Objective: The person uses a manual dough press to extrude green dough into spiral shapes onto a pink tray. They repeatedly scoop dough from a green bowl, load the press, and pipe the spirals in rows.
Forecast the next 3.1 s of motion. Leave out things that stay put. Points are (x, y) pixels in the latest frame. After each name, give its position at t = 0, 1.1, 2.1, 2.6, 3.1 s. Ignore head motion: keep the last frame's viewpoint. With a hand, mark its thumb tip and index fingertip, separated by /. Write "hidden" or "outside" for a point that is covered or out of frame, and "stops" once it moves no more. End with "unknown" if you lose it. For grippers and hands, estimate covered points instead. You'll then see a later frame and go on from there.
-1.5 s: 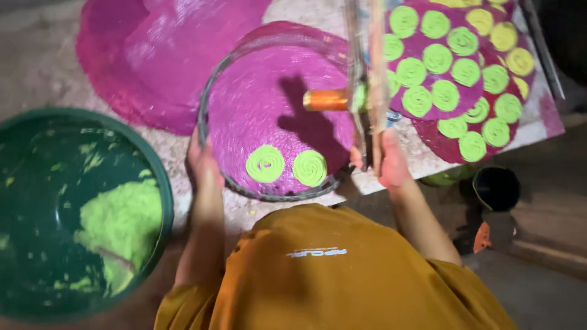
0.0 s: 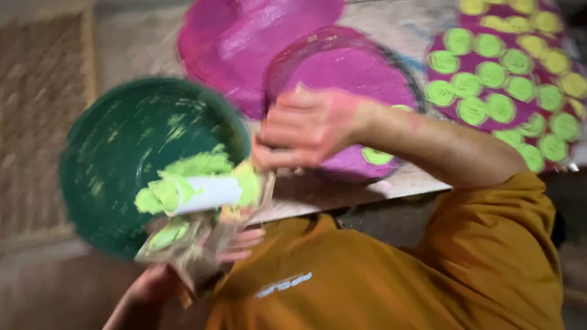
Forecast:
wooden dough press: (206, 215) (147, 197) (147, 197) (178, 185) (164, 179)
wooden dough spatula: hidden (228, 180) (179, 189) (177, 197) (183, 180)
left hand: (217, 249)/(248, 226) (173, 196)/(129, 197) (163, 192)/(149, 176) (203, 190)/(169, 161) (170, 178)/(128, 158)
right hand: (264, 138)/(263, 145) (250, 175)/(232, 178) (238, 166)/(220, 159) (208, 184)/(195, 179) (223, 166)/(217, 159)

